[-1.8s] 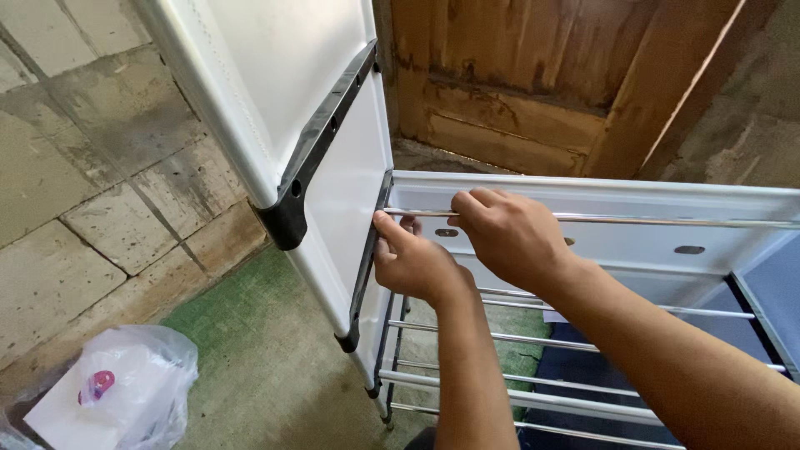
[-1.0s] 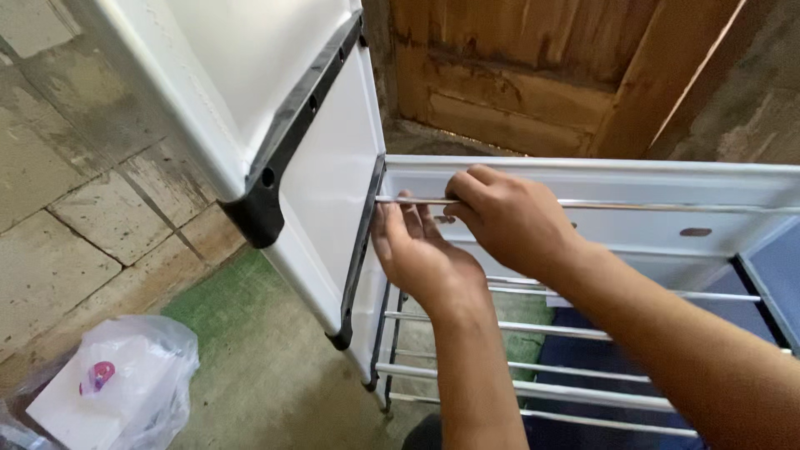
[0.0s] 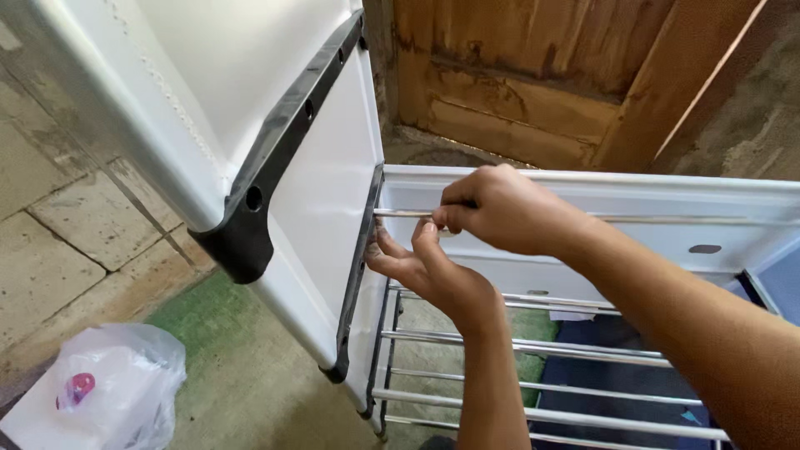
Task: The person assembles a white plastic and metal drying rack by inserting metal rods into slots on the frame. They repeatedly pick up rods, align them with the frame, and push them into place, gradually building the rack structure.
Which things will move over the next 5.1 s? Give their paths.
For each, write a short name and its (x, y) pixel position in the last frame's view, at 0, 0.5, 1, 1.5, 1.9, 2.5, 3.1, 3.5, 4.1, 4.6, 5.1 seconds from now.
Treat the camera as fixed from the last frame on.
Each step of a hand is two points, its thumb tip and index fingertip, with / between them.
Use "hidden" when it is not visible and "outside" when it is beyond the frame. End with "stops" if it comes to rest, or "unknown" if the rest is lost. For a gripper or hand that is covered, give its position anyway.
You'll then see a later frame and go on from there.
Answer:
chrome metal rod: (594, 219) (635, 215) (620, 218) (631, 229) (631, 229) (596, 217) (582, 228) (580, 226) (574, 229) (634, 229) (634, 229)
left hand: (424, 227)/(385, 223) (464, 255)/(415, 230) (615, 373)/(604, 351) (625, 372)/(613, 351) outside outside outside outside outside outside outside
right hand: (440, 216)/(446, 218) (481, 234)/(477, 211) (677, 231)/(666, 207) (792, 346)/(785, 310) outside outside outside outside outside outside outside

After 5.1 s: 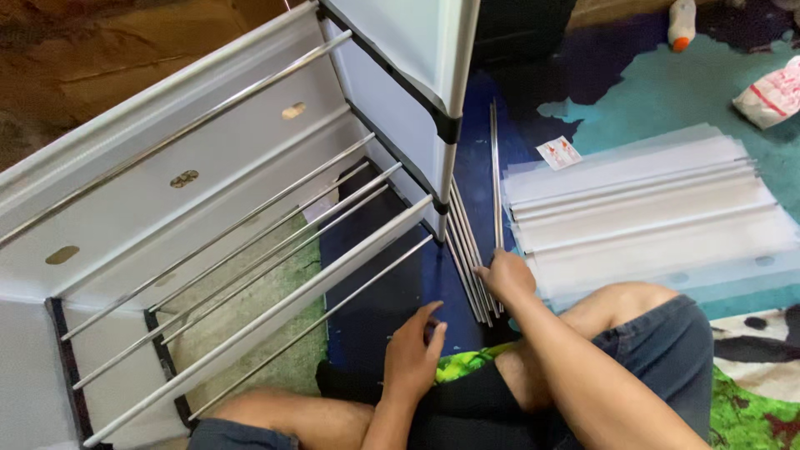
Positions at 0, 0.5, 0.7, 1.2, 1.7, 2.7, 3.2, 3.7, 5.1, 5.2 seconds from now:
chrome metal rod: hidden (464, 217) (488, 181) (564, 141) (340, 304) (176, 248) (136, 255) (134, 252) (108, 215) (103, 218)
left hand: (441, 332)/(436, 309) (438, 328)/(432, 313) (441, 331)/(433, 315) (451, 351)/(419, 307) (343, 349)/(346, 330) outside outside outside outside outside
right hand: (478, 274)/(499, 268) (470, 277)/(489, 272) (472, 272)/(486, 268) (465, 280)/(466, 272) (433, 325)/(430, 315) (272, 226)/(266, 205) (219, 235)/(209, 212) (209, 229)/(195, 207) outside outside

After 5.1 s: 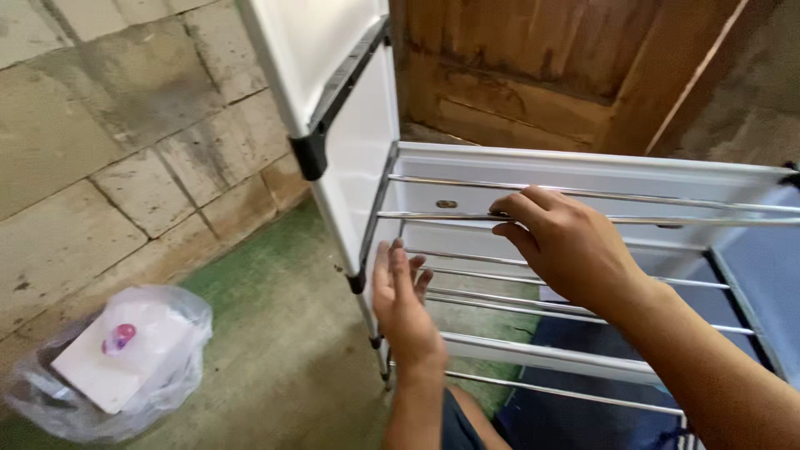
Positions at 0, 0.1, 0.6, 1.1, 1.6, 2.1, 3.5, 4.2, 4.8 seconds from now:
chrome metal rod: (600, 220) (592, 218) (570, 218) (562, 225) (551, 228) (552, 226) (617, 240) (617, 240) (601, 243)
left hand: (399, 255)/(391, 242) (394, 243)/(389, 229) (389, 237)/(381, 227) (409, 235)/(378, 220) (408, 247)/(378, 225) (413, 246)/(385, 225) (515, 295)/(498, 269) (742, 323)/(731, 288) outside
right hand: (497, 231)/(500, 214) (480, 228)/(488, 213) (460, 225)/(472, 215) (444, 220)/(459, 226) (439, 229)/(443, 221) (423, 222)/(438, 230) (643, 329)/(645, 321) (692, 358)/(691, 358) outside

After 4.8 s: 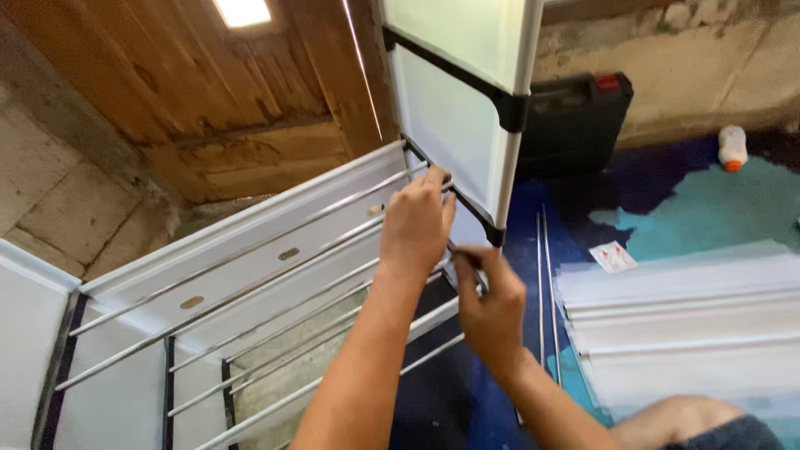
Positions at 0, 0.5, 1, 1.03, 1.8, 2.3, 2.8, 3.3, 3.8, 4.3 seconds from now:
left hand: (453, 196)/(445, 180) (454, 197)/(436, 190) (454, 201)/(432, 210) (454, 202)/(432, 212) (446, 201)/(439, 183) (445, 205)/(441, 184) stops
right hand: (457, 258)/(460, 251) (478, 220)/(502, 220) stops

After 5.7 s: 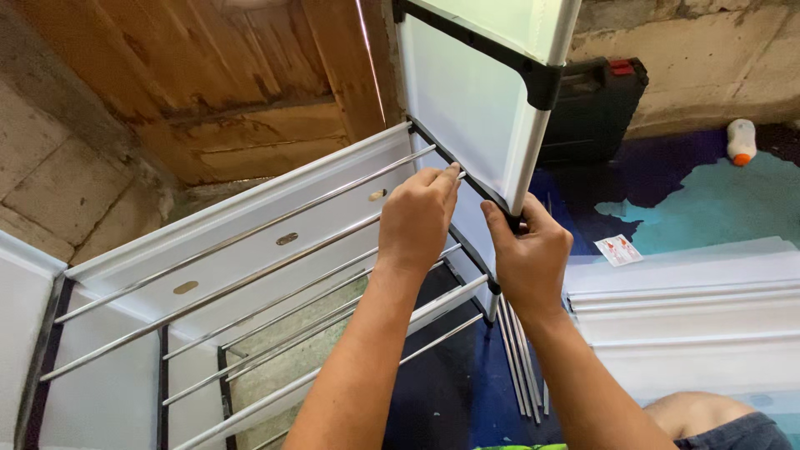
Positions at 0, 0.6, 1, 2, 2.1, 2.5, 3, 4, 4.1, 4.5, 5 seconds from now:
chrome metal rod: (262, 271) (263, 270) (260, 274) (262, 270) (256, 269) (260, 268) (267, 245) stops
left hand: (457, 183)/(457, 165) (459, 183)/(457, 165) (464, 183)/(455, 170) (458, 178)/(453, 171) (457, 178)/(453, 171) (458, 181)/(447, 167) (427, 329)/(413, 292) (444, 390)/(441, 376) stops
right hand: (486, 202)/(492, 200) (486, 202)/(493, 199) (485, 203)/(492, 200) (480, 207)/(489, 202) (480, 208)/(489, 202) (479, 208)/(489, 203) (500, 292)/(505, 271) (533, 376)/(539, 365) (533, 374)/(539, 365) (519, 377)/(539, 366) (558, 307)/(561, 301)

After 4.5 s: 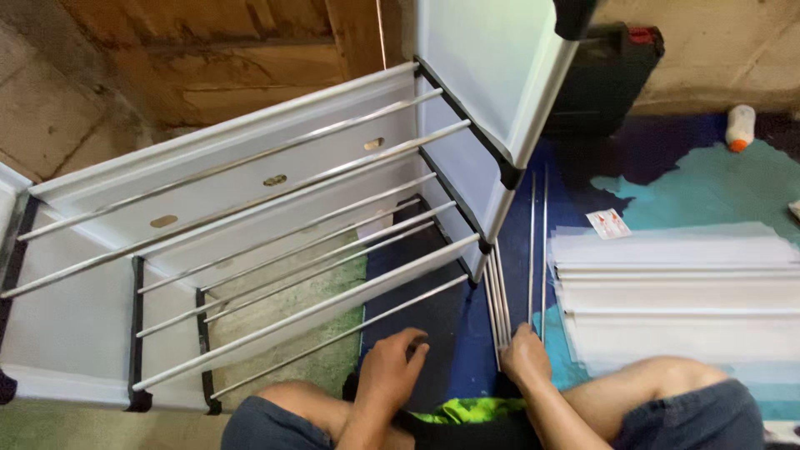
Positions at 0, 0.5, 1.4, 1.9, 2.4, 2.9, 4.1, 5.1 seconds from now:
rod with white plastic flap: (698, 318) (698, 318) (724, 305) (692, 305) (629, 351) (541, 387) outside hidden
left hand: (426, 344)/(424, 335) (430, 345)/(425, 333) (431, 349)/(425, 341) (492, 372)/(475, 323) (459, 371)/(460, 353) (382, 395)/(379, 380) (126, 393)/(152, 366) outside
right hand: (503, 344)/(523, 334) (548, 278)/(551, 273) (608, 316)/(601, 303) (542, 336)/(523, 331) (486, 360)/(475, 345) (564, 340)/(552, 313) (456, 301)/(433, 269) (60, 364)/(103, 346)

